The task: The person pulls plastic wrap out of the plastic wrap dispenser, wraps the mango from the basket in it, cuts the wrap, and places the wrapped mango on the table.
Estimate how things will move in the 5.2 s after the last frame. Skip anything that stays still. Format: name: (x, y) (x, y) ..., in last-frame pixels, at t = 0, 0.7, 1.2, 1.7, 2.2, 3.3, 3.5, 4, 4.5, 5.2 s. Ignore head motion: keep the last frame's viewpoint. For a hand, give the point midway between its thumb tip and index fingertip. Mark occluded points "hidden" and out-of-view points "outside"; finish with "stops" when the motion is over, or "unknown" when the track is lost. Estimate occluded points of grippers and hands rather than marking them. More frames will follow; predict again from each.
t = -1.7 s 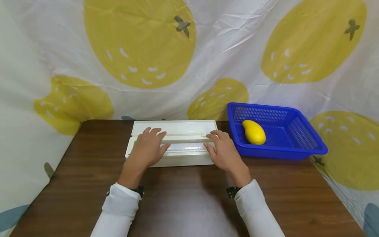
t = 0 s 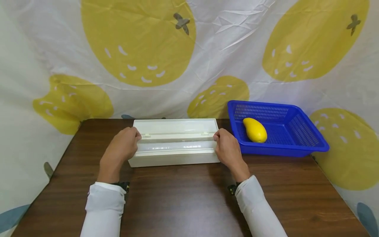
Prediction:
clear plastic wrap sheet: (176, 142) (178, 139) (178, 138) (177, 136) (177, 135) (178, 133) (178, 132) (178, 132) (178, 135) (179, 141)
left hand: (140, 137) (138, 132) (137, 129) (135, 127) (134, 125) (125, 121) (123, 120) (119, 118) (112, 122) (102, 129)
right hand: (211, 136) (213, 131) (215, 129) (217, 127) (220, 125) (230, 122) (232, 122) (237, 123) (244, 126) (255, 132)

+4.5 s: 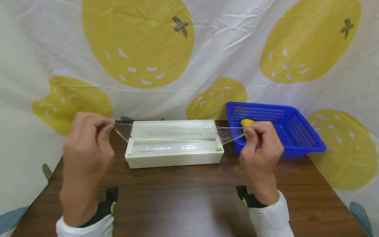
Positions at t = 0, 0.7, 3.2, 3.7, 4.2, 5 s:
clear plastic wrap sheet: (177, 133) (178, 138) (182, 198) stops
left hand: (112, 121) (103, 127) outside (159, 206) stops
right hand: (242, 125) (252, 131) outside outside outside (237, 202)

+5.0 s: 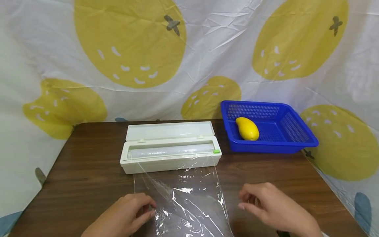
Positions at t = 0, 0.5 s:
right hand: (232, 199) (239, 99)

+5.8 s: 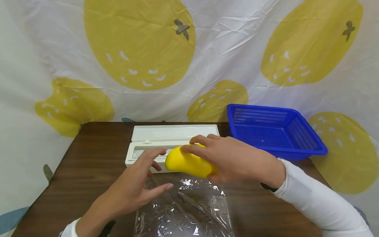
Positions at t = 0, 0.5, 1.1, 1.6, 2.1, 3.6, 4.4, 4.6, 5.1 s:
clear plastic wrap sheet: (182, 207) (182, 207) (182, 207) (182, 207) (182, 207) (182, 207) (182, 207) (182, 207) (186, 215)
yellow mango: (189, 162) (184, 172) (186, 168) (185, 166) (185, 181) (184, 195) stops
left hand: (169, 164) (173, 168) (170, 168) (168, 168) (169, 179) (174, 190) (180, 191) stops
right hand: (193, 161) (188, 170) (191, 163) (198, 164) (195, 177) (191, 189) (210, 197) (220, 220) (227, 230)

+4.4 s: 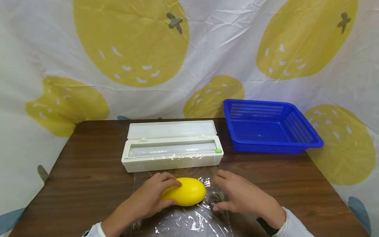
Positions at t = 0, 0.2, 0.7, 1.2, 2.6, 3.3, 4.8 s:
clear plastic wrap sheet: (181, 211) (181, 211) (180, 210) (178, 210) (174, 203) (173, 203) (166, 200)
left hand: (177, 188) (177, 188) (177, 188) (177, 188) (177, 189) (172, 185) (143, 234)
right hand: (207, 193) (218, 215) (225, 225) (221, 220) (183, 175) (185, 180) (183, 179)

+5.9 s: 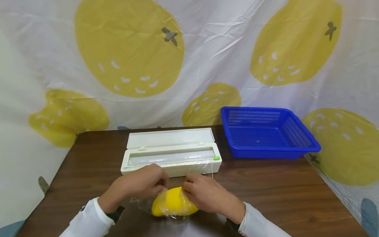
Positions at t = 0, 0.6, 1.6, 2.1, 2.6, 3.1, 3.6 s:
left hand: (164, 184) (167, 182) (173, 193) (172, 187) (172, 185) (173, 187) (177, 192)

